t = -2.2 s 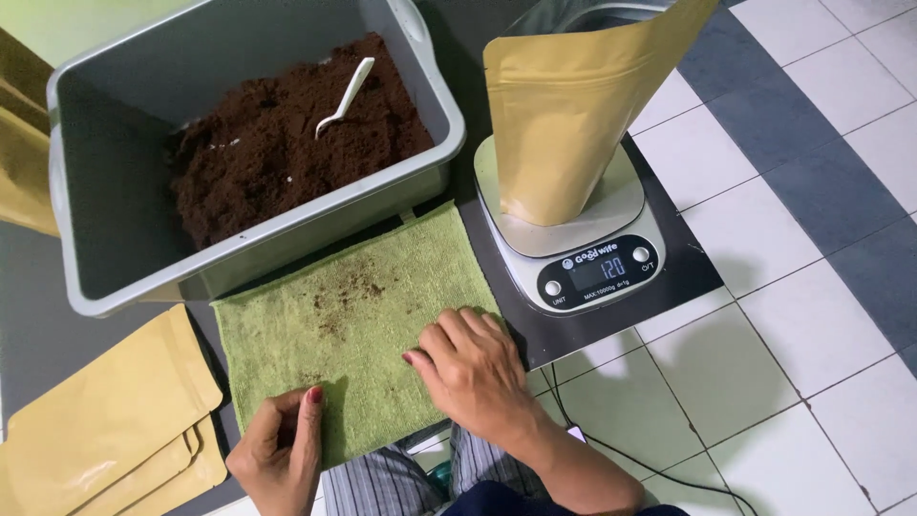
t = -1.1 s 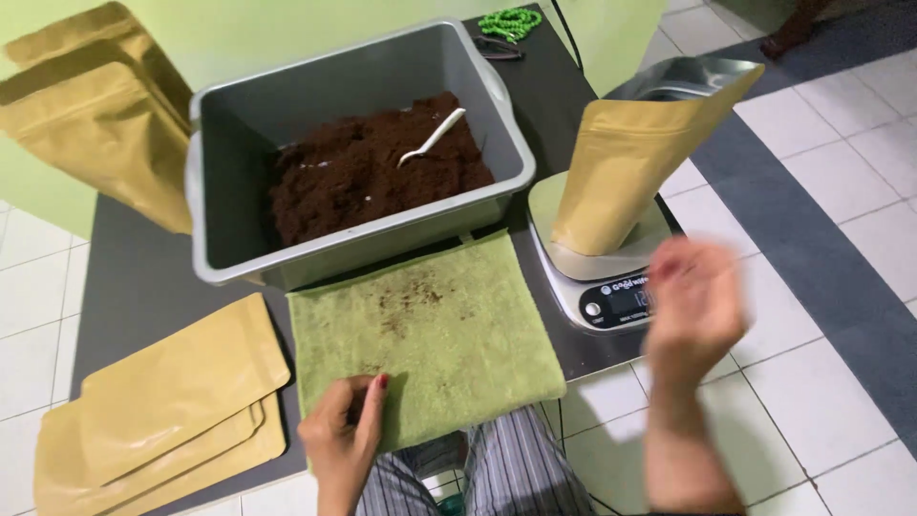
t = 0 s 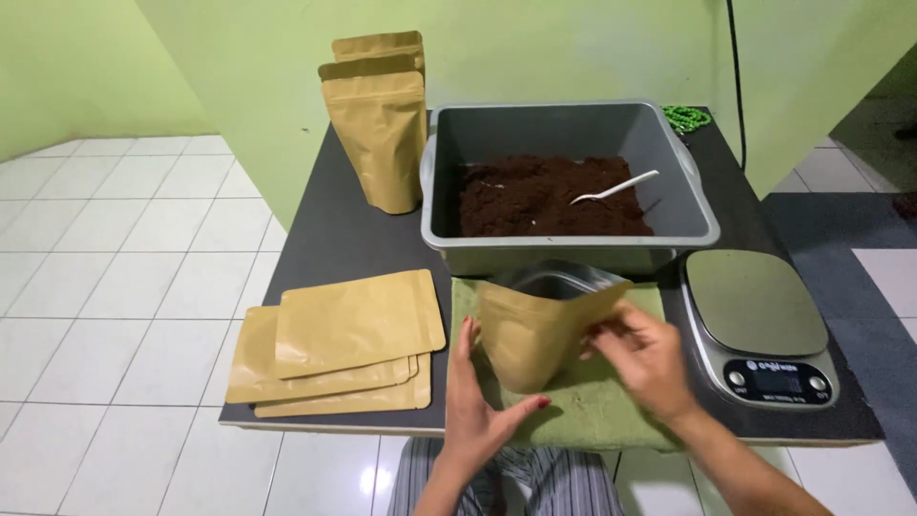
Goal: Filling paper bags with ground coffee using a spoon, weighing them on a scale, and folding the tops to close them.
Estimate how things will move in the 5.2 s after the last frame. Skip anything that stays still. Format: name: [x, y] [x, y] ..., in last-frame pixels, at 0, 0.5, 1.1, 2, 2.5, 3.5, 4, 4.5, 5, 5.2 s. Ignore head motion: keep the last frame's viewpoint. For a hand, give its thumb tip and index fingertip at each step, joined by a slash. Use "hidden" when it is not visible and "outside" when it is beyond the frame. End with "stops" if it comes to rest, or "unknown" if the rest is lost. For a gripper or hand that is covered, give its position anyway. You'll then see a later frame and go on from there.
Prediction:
brown paper stand-up pouch: [539, 330] [543, 329] [543, 329] [543, 329] [543, 329] [538, 338] [545, 338] [549, 342] [525, 320] [518, 303]
white plastic spoon: [615, 189] [597, 199] [567, 169] [557, 195] [611, 163] [610, 263] [589, 296] [595, 294] [620, 342] [600, 342]
left hand: [548, 400]/[466, 319] [553, 396]/[473, 333] [553, 390]/[472, 341] [543, 380]/[465, 325] [539, 314]/[528, 278] [541, 321]/[548, 265] [542, 320]/[557, 278] [546, 313]/[556, 278] [488, 317]/[488, 315] [483, 297]/[482, 298]
right hand: [595, 339]/[581, 323] [610, 204]/[603, 193] [590, 169]/[576, 167] [579, 189]/[562, 198] [641, 165]/[622, 167] [646, 249]/[630, 271] [659, 284]/[631, 297] [693, 296]/[642, 299] [638, 361]/[626, 345] [622, 366]/[610, 351]

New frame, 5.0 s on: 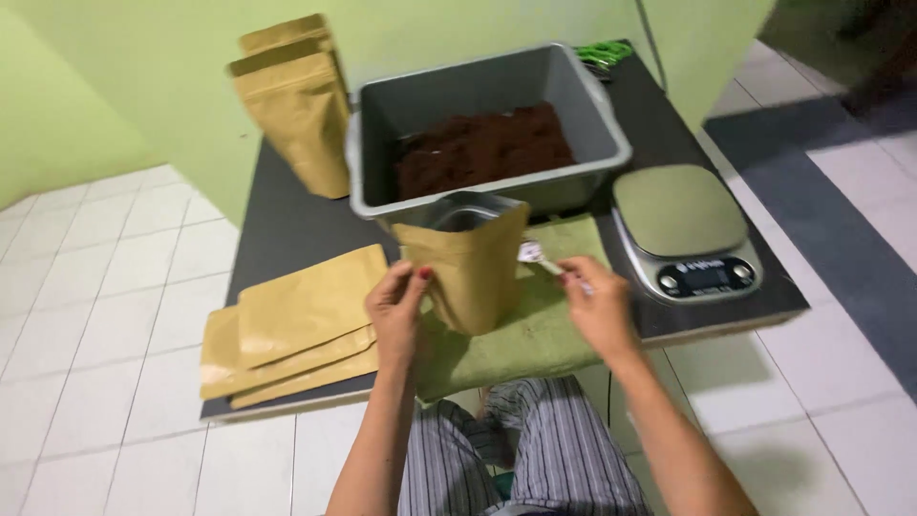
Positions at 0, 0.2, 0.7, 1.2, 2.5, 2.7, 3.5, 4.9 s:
brown paper stand-up pouch: [467, 268] [456, 252] [696, 132] [704, 138] [702, 154] stops
white plastic spoon: [550, 267] [539, 273] [518, 269] [525, 273] [528, 281] [528, 281] [533, 270] [887, 26]
left hand: [425, 269]/[424, 267] [415, 251]/[413, 252] [664, 127]/[661, 126] [674, 133]/[673, 129] [640, 328]/[635, 318] [642, 326]/[638, 317] [647, 322]/[646, 309] [637, 209]/[621, 175]
right hand: [570, 280]/[555, 269] [562, 290]/[549, 279] [553, 301]/[548, 301] [557, 292]/[552, 294] [554, 299]/[542, 291] [551, 299]/[542, 291] [566, 292]/[560, 278] outside

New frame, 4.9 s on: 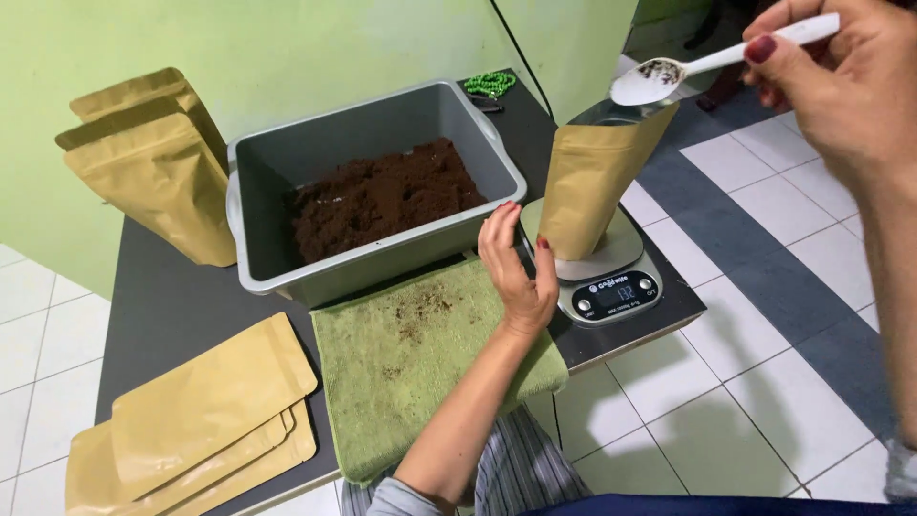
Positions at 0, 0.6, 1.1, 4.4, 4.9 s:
white plastic spoon: [709, 63] [638, 102] hidden hidden [439, 143]
right hand: [747, 34]/[754, 34] [649, 89]/[641, 93] [619, 119]/[616, 124] unknown

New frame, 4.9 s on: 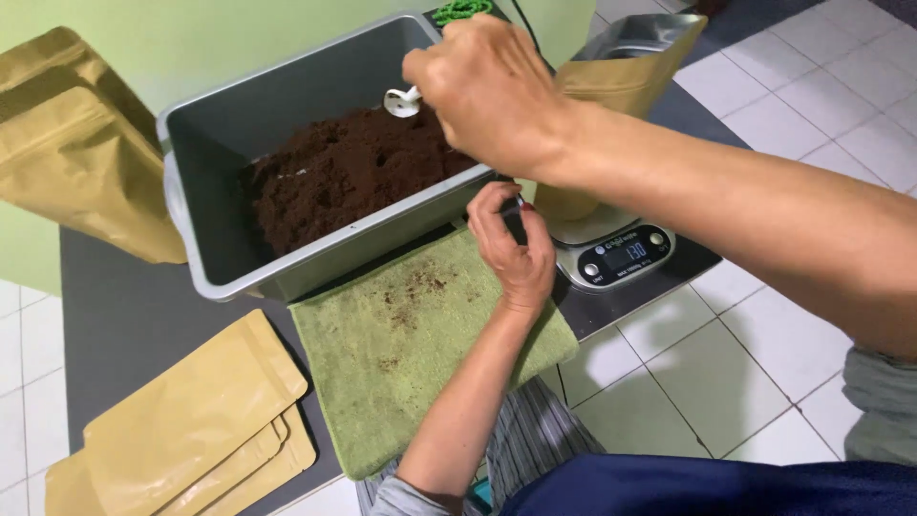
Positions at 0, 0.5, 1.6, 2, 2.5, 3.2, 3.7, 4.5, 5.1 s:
brown paper stand-up pouch: [609, 107] [609, 107] [609, 107] [609, 107] [609, 107] [598, 119] [517, 155] [399, 328] [391, 346]
white plastic spoon: [411, 97] [373, 102] [365, 123] [355, 114] stops
left hand: [519, 208]/[515, 191] [515, 207]/[519, 191] [520, 206]/[514, 198] [520, 205]/[517, 187] [543, 188]/[529, 153] [550, 157]/[546, 144] [460, 200]/[462, 198] [363, 381]/[357, 371] [348, 389]/[342, 386]
right hand: [477, 73]/[454, 96] [444, 82]/[415, 96] [379, 89]/[358, 100] [366, 198]/[333, 178] [515, 312]/[524, 336] [517, 318]/[532, 337] [507, 320]/[521, 341] [452, 353]/[459, 359] [447, 348]/[438, 353]

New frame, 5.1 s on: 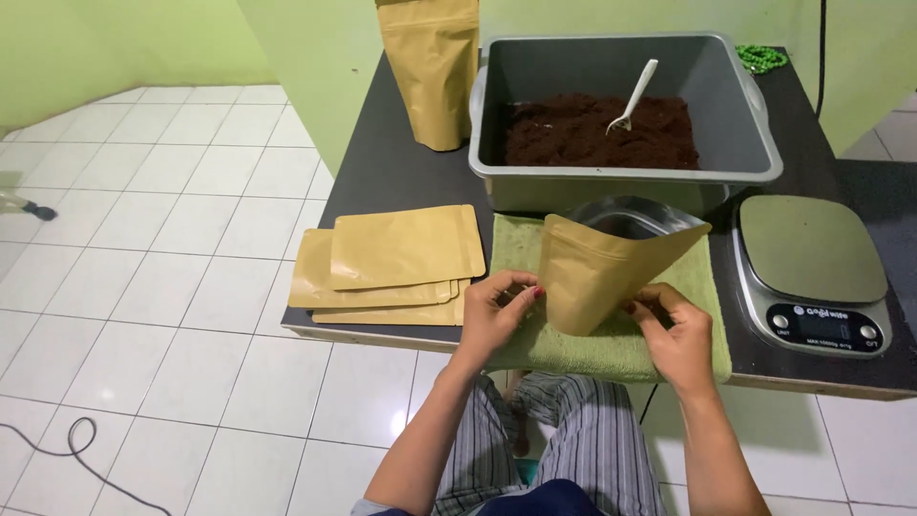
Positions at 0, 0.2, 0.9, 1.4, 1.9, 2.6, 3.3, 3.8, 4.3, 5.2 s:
left hand: [540, 288]/[538, 282] [538, 285]/[538, 280] [556, 250]/[554, 236] [555, 243]/[550, 239] [553, 240]/[548, 242] [619, 263]/[607, 208] [612, 239]/[604, 225] [618, 231]/[599, 234] [614, 222]/[594, 231] [559, 219]/[559, 234]
right hand: [633, 304]/[626, 302] [634, 300]/[628, 302] [676, 258]/[684, 246] [687, 240]/[693, 244] [691, 232]/[698, 241] [644, 261]/[654, 210] [633, 236]/[642, 226] [630, 229]/[638, 228] [636, 220]/[649, 229] [680, 210]/[681, 228]

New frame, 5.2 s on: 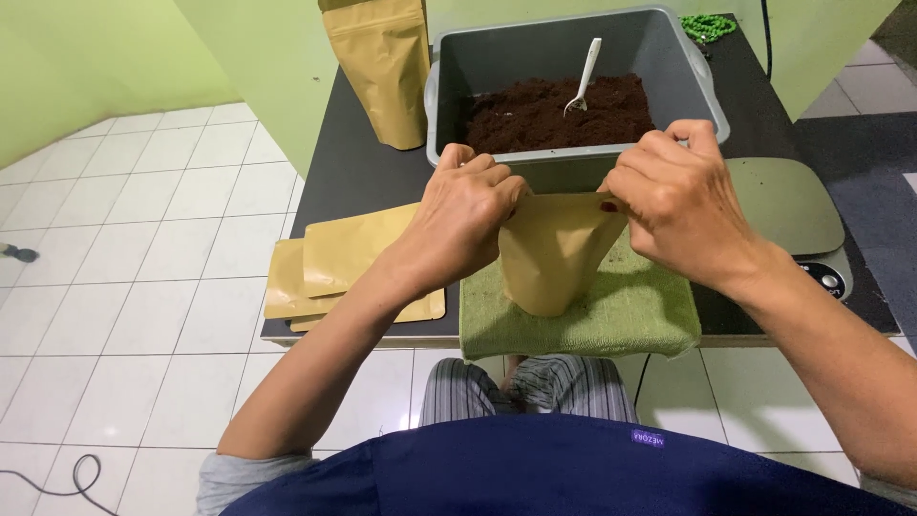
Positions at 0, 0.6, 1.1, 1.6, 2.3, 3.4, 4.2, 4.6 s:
brown paper stand-up pouch: [555, 249] [555, 247] [545, 261] [544, 257] [547, 249] [544, 255] [556, 225] [555, 227]
left hand: [501, 201]/[502, 215] [495, 179]/[486, 211] [545, 194]/[516, 210] [509, 185]/[502, 214] [472, 185]/[478, 213] [541, 197]/[520, 207] [507, 192]/[498, 210] [494, 216]/[494, 215]
right hand: [616, 181]/[619, 198] [614, 184]/[635, 191] [555, 212]/[567, 202] [577, 199]/[587, 199] [621, 179]/[628, 197] [560, 202]/[579, 201] [621, 183]/[630, 190] [622, 200]/[622, 202]

